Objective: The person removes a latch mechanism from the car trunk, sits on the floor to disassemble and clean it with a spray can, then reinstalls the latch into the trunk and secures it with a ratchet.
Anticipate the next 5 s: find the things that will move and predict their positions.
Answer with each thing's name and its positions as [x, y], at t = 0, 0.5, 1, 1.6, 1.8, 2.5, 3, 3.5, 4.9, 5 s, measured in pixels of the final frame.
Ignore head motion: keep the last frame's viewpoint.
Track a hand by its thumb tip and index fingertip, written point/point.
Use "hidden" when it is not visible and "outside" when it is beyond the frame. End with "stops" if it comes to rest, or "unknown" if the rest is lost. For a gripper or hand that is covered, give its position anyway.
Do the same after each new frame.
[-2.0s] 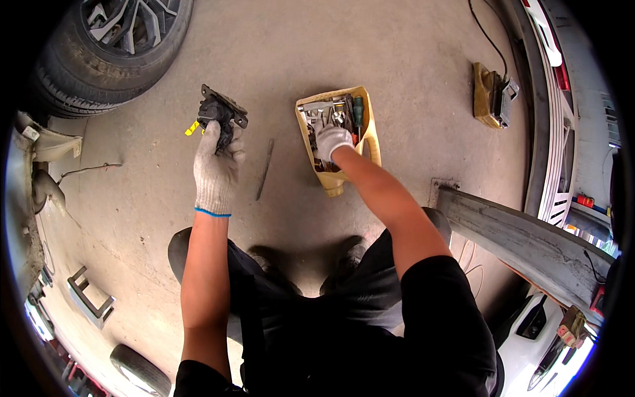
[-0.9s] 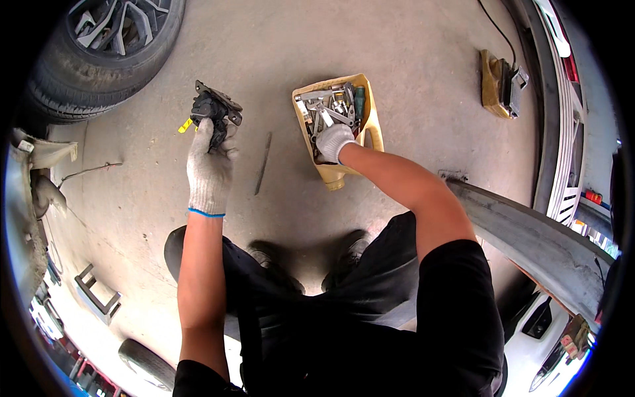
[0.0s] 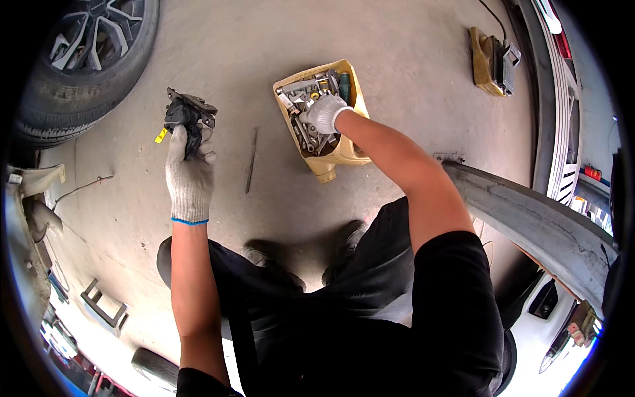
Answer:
black trunk latch with yellow tag: [189, 117] [190, 118] [189, 117] [194, 114] [194, 116] [194, 114] [193, 124] [193, 126] [239, 93] [239, 93]
left hand: [177, 128]/[194, 119] [177, 132]/[193, 123] [176, 130]/[191, 122] [178, 133]/[192, 124] [181, 129]/[195, 120] [184, 129]/[198, 121] [183, 139]/[199, 131] [180, 161]/[202, 140] [227, 139]/[246, 106] [227, 139]/[246, 106]
right hand: [319, 124]/[307, 120] [292, 117]/[287, 99] [325, 129]/[313, 125] [317, 110]/[312, 108] [322, 106]/[322, 110] [326, 107]/[325, 108] [302, 92]/[304, 88] [293, 95]/[295, 96] [285, 93]/[280, 105] [286, 94]/[281, 106]

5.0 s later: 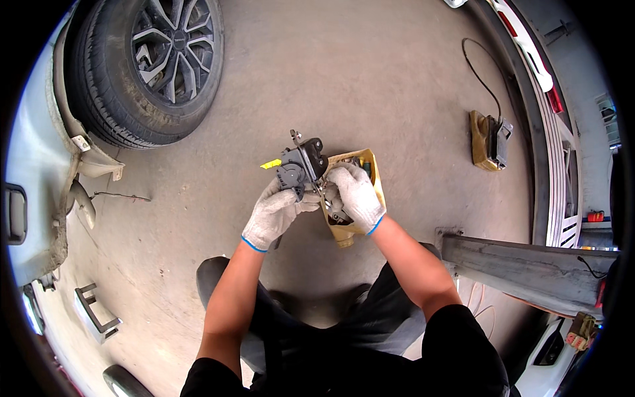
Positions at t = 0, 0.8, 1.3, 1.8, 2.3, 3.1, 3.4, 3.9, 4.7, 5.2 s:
black trunk latch with yellow tag: [302, 165] [295, 159] [291, 159] [291, 161] [273, 163] [260, 151] [257, 150] [255, 154] [262, 157] [268, 153]
left hand: [290, 194]/[303, 174] [279, 182]/[300, 170] [274, 179]/[297, 170] [266, 173]/[292, 169] [246, 177]/[276, 170] [252, 171]/[269, 158] [249, 174]/[267, 159] [245, 180]/[260, 161] [251, 180]/[262, 161] [257, 175]/[272, 161]
right hand: [332, 171]/[326, 180] [328, 167]/[325, 181] [326, 166]/[326, 183] [316, 173]/[319, 185] [295, 178]/[297, 176] [359, 153]/[356, 151] [354, 192]/[368, 187] [327, 204]/[336, 195] [362, 170]/[364, 165] [346, 182]/[349, 183]

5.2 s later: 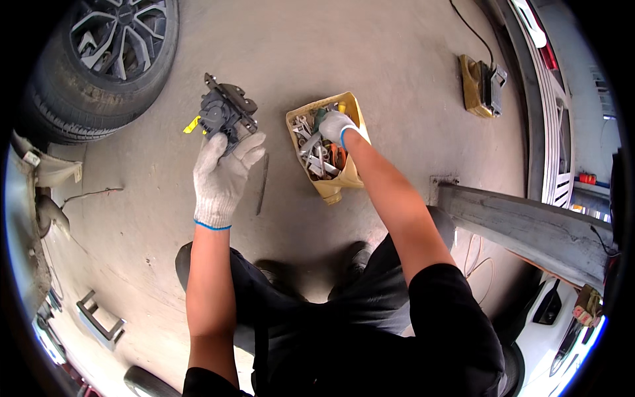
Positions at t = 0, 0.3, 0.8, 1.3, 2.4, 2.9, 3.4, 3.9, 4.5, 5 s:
black trunk latch with yellow tag: [227, 110] [222, 111] [208, 114] [207, 110] hidden hidden hidden hidden hidden hidden
yellow cut-open jug of tools: [327, 144] [332, 145] [309, 158] stops
left hand: [216, 139]/[233, 119] [216, 139]/[230, 116] [208, 140]/[223, 118] [207, 135]/[217, 114] unknown
right hand: [328, 132]/[330, 133] [357, 127]/[371, 125] [326, 103]/[329, 98] [319, 167]/[322, 152] unknown

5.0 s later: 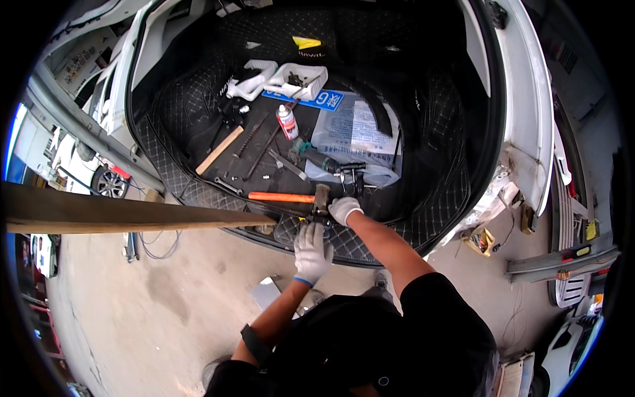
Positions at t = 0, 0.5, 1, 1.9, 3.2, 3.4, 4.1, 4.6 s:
screwdriver with pale handle: hidden [335, 230] [346, 225] [353, 239] [344, 225] stops
left hand: [330, 246]/[315, 225] [331, 241]/[342, 238] [320, 221]/[326, 216] [326, 225]/[332, 231] [320, 218]/[312, 208] [318, 217]/[313, 209] [319, 220]/[316, 213] [319, 220]/[317, 213]
right hand: [338, 212]/[336, 210] [337, 228]/[335, 229] [352, 237]/[353, 232] [359, 245]/[361, 234] [353, 229]/[351, 228] [351, 229]/[349, 228] [354, 229]/[351, 230] [351, 227]/[353, 224]

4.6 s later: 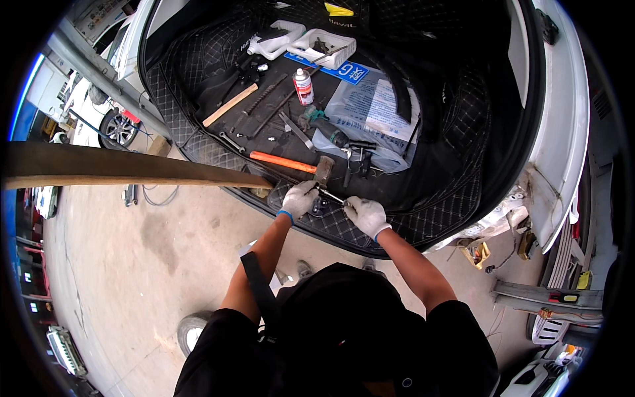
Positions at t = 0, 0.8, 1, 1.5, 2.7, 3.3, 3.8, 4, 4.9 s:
screwdriver with pale handle: [341, 201] [343, 204] [345, 205] [344, 201] [345, 201] [351, 218] [329, 233] stops
left hand: [315, 193]/[314, 185] [316, 193]/[314, 185] [317, 193]/[316, 184] [316, 192]/[321, 189] [316, 186]/[321, 179] [296, 211]/[300, 210] [305, 229]/[299, 226] [308, 225]/[309, 229] [297, 214]/[301, 224]
right hand: [347, 207]/[349, 205] [361, 208]/[356, 208] [361, 209]/[358, 206] [366, 203]/[359, 206] [359, 212]/[357, 204] [363, 227]/[357, 228] [342, 237]/[339, 239] [339, 236]/[336, 238] [339, 236]/[341, 226]

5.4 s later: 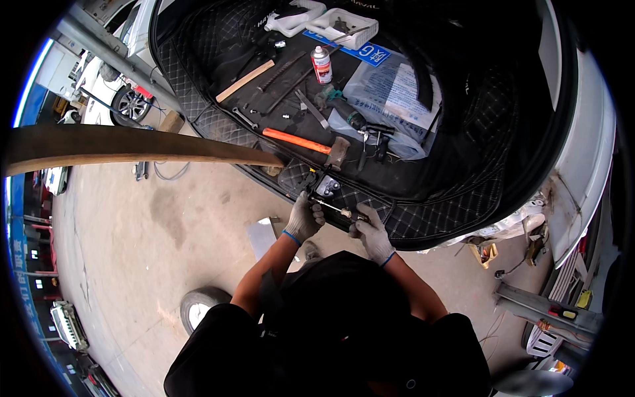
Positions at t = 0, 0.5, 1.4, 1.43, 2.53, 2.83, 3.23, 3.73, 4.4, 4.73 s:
screwdriver with pale handle: [340, 210] [341, 214] [342, 212] [342, 212] [372, 206] [356, 221] [387, 176] [385, 176] [385, 187] [385, 187]
left hand: [307, 193]/[311, 203] [313, 197]/[311, 203] [316, 196]/[315, 201] [316, 196]/[316, 201] [326, 197]/[330, 206] [326, 187]/[336, 193] [295, 217]/[299, 215] [275, 231]/[281, 227] [331, 205]/[331, 206] [331, 202]/[329, 201]
right hand: [360, 218]/[355, 213] [356, 222]/[355, 212] [361, 219]/[357, 212] [361, 220]/[357, 213] [377, 228]/[372, 218] [365, 234]/[362, 226] [388, 190]/[395, 183] [386, 189]/[396, 183] [331, 86]/[349, 73] [310, 67]/[336, 53]

